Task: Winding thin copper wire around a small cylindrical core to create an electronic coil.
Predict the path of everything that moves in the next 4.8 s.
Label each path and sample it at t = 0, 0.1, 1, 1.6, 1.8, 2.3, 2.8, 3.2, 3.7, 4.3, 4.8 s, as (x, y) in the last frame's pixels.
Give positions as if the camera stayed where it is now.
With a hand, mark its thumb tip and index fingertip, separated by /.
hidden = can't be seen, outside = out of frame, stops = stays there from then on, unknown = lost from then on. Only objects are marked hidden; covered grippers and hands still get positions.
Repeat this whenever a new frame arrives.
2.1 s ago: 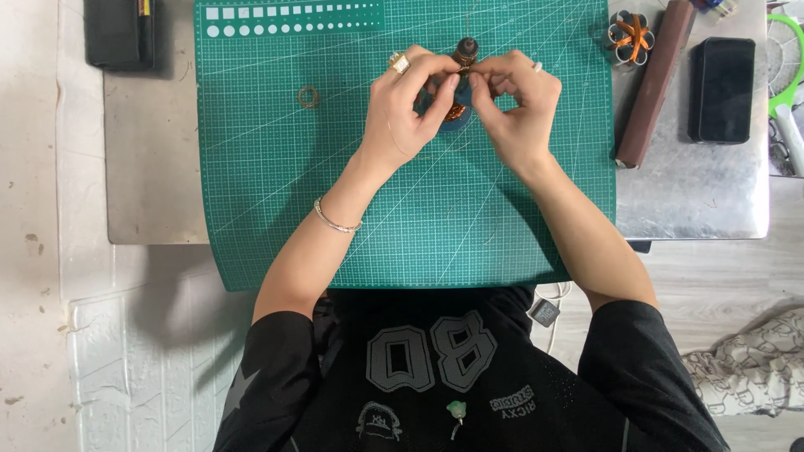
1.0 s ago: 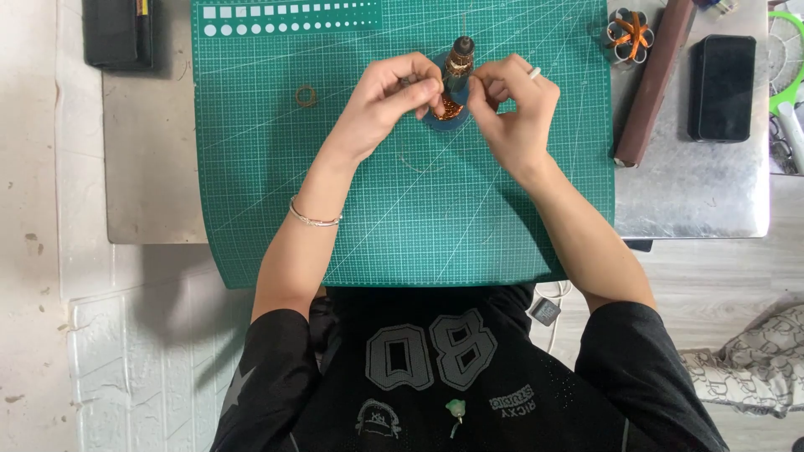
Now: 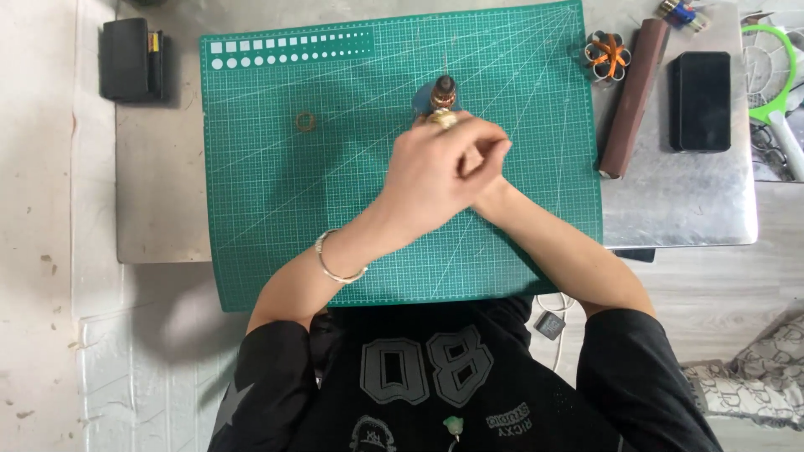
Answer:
thin copper wire: (450, 107) (451, 106) (482, 132) (490, 130) (492, 129) (489, 130) (442, 100) (444, 100) (445, 100) (437, 101) (448, 119)
left hand: (503, 147)/(505, 144) (509, 140)/(512, 141) (590, 179)/(590, 185) (602, 199)/(600, 210) (603, 206)/(600, 215) (618, 250)/(617, 212) (438, 141)/(437, 123) (441, 107)/(438, 107) (428, 97)/(427, 105) (399, 100)/(399, 107) (401, 73)/(400, 83)
right hand: (420, 144)/(419, 146) (409, 148)/(412, 149) (398, 145)/(396, 153) (392, 151)/(391, 157) (387, 151)/(388, 159) (393, 154)/(386, 144) (455, 99)/(450, 83) (450, 101)/(451, 97) (455, 102)/(458, 116) (468, 104)/(473, 118) (460, 115)/(465, 146)

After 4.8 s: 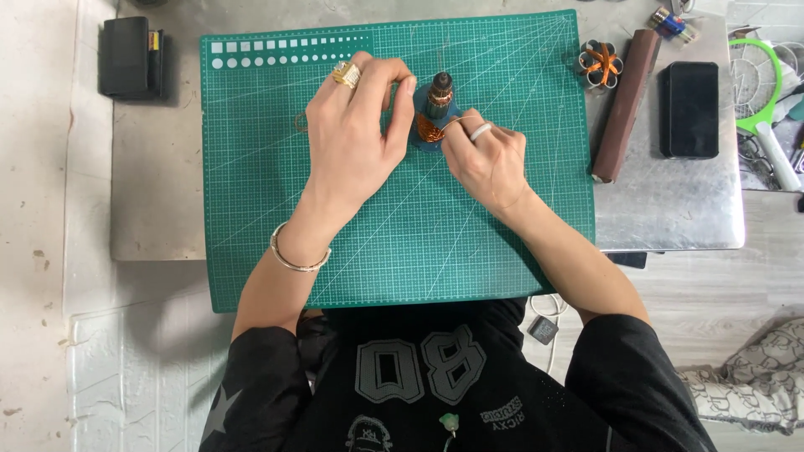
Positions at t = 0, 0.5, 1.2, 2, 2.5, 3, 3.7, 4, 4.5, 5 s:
thin copper wire: (450, 121) hidden hidden (452, 123) (433, 102) (435, 101) (440, 103) stops
left hand: (406, 74)/(405, 84) (449, 60)/(450, 70) (468, 110)/(496, 123) (455, 208)/(484, 157) (430, 102)/(427, 97) (436, 109)/(436, 108) (433, 107)/(434, 104) (434, 106)/(434, 106) (426, 105)/(427, 111) (417, 102)/(417, 112)
right hand: (461, 118)/(465, 148) (463, 153)/(446, 164) (435, 182)/(433, 198) (405, 190)/(404, 207) (376, 206)/(362, 192) (447, 152)/(435, 149) (439, 113)/(446, 100) (447, 106)/(446, 107) (457, 110)/(459, 118) (468, 105)/(471, 115)

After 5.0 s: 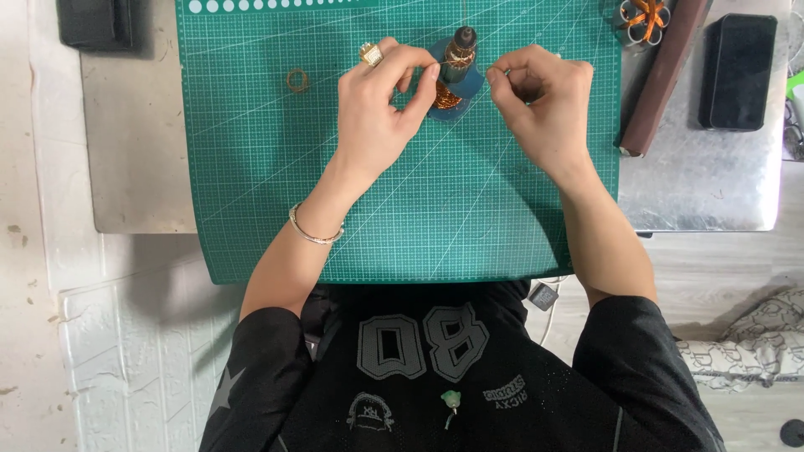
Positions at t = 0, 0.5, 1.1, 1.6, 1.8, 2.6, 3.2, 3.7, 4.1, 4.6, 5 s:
left hand: (433, 65)/(433, 76) (411, 76)/(406, 87) (450, 76)/(454, 61) (451, 76)/(457, 65) (454, 75)/(459, 68) (457, 71)/(454, 74) (399, 84)/(392, 99) (317, 106)/(311, 123) (290, 124)/(284, 134) (284, 162)/(275, 164) (292, 149)/(286, 161)
right hand: (492, 68)/(494, 81) (527, 51)/(528, 66) (479, 78)/(476, 60) (472, 75)/(463, 66) (471, 75)/(464, 68) (468, 63)/(474, 67) (516, 63)/(525, 80) (588, 85)/(589, 98) (610, 87)/(611, 97) (615, 93)/(615, 103) (603, 102)/(602, 106)

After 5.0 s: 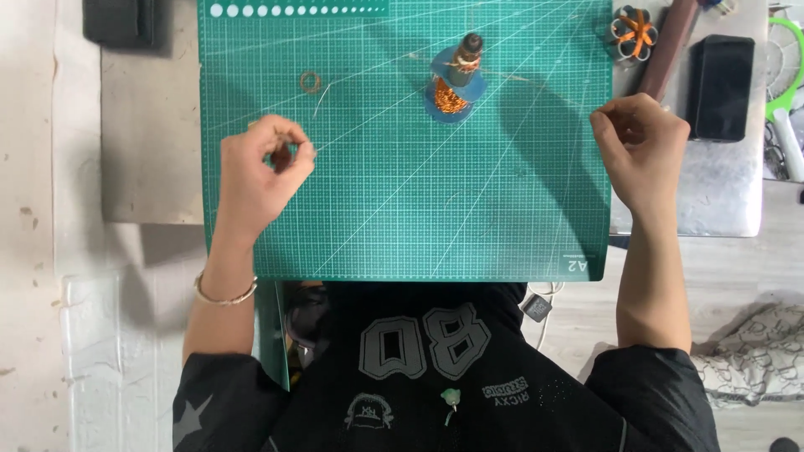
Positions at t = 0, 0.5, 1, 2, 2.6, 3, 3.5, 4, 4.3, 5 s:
thin copper wire: (469, 69) (361, 85) (365, 76) (362, 89) (353, 110) (436, 78) (422, 84) (440, 83) (537, 146) (547, 139)
left hand: (310, 145)/(304, 156) (366, 164)/(370, 163) (375, 174)/(378, 174) (373, 178)/(377, 178) (368, 167)/(369, 170) (356, 162)/(357, 167) (352, 160)/(351, 164) (413, 111)/(422, 104) (530, 129)/(546, 121) (536, 131)/(539, 138)
right hand: (599, 113)/(599, 117) (441, 171)/(435, 160) (391, 175)/(384, 167) (391, 182)/(384, 179) (426, 183)/(431, 188) (549, 248)/(554, 254) (597, 148)/(598, 140) (545, 142)/(534, 151) (564, 154)/(550, 169) (552, 143)/(547, 144)

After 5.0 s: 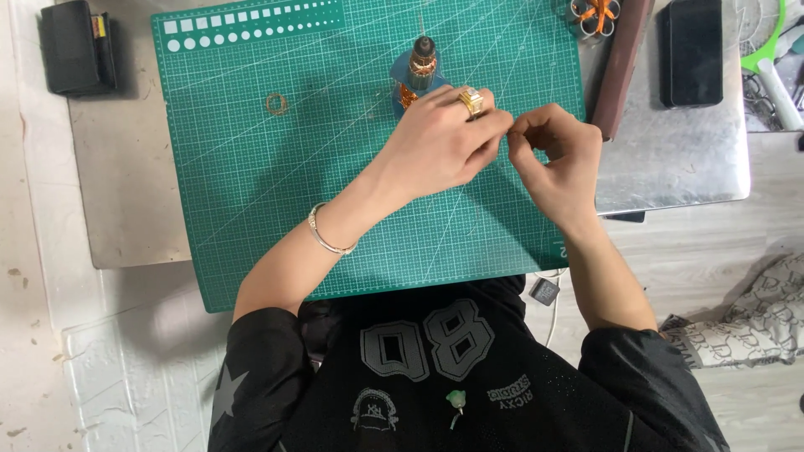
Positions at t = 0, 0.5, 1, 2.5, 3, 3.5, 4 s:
thin copper wire: (510, 129) (529, 123) (536, 116) (422, 87) (430, 80) (455, 86) (472, 88)
left hand: (496, 123)/(501, 130) (482, 121)/(489, 127) (462, 146)/(507, 122) (401, 86)/(408, 95) (460, 97)/(466, 92) (501, 102)/(512, 91) (554, 112)/(563, 111)
right hand: (517, 132)/(512, 134) (594, 131)/(585, 130) (609, 84)/(597, 79) (435, 84)/(438, 95) (422, 105)/(424, 113) (403, 100)/(394, 104) (360, 93)/(354, 105)

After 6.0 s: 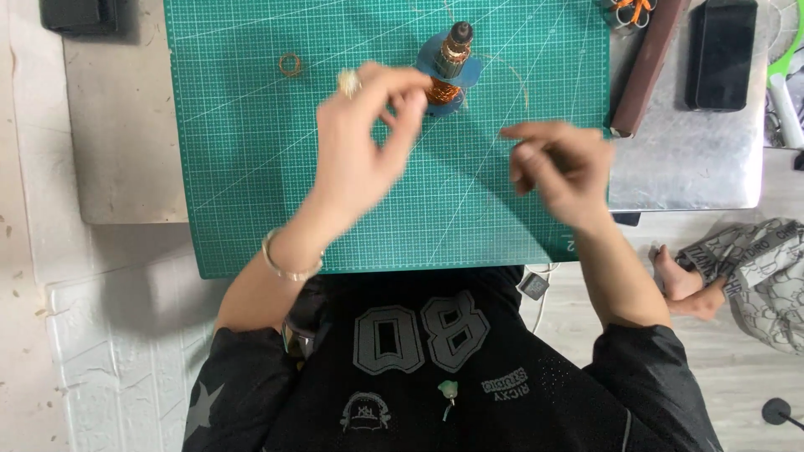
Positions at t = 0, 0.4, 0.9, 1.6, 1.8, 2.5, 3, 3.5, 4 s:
thin copper wire: (505, 65) (508, 62) (502, 70) (482, 56) (462, 58) (448, 58) (446, 52) stops
left hand: (438, 124)/(437, 109) (454, 72)/(446, 88) (454, 159)/(425, 158) (469, 62)/(438, 67) (451, 62)/(435, 75) (430, 65)/(429, 61) (438, 63)/(440, 63) (426, 64)/(431, 63) (435, 57)/(439, 56)
right hand: (514, 144)/(500, 131) (559, 95)/(551, 61) (566, 41)/(562, 25) (499, 56)/(491, 59) (472, 62)/(471, 70) (463, 66)/(462, 69) (452, 55)/(454, 57) stops

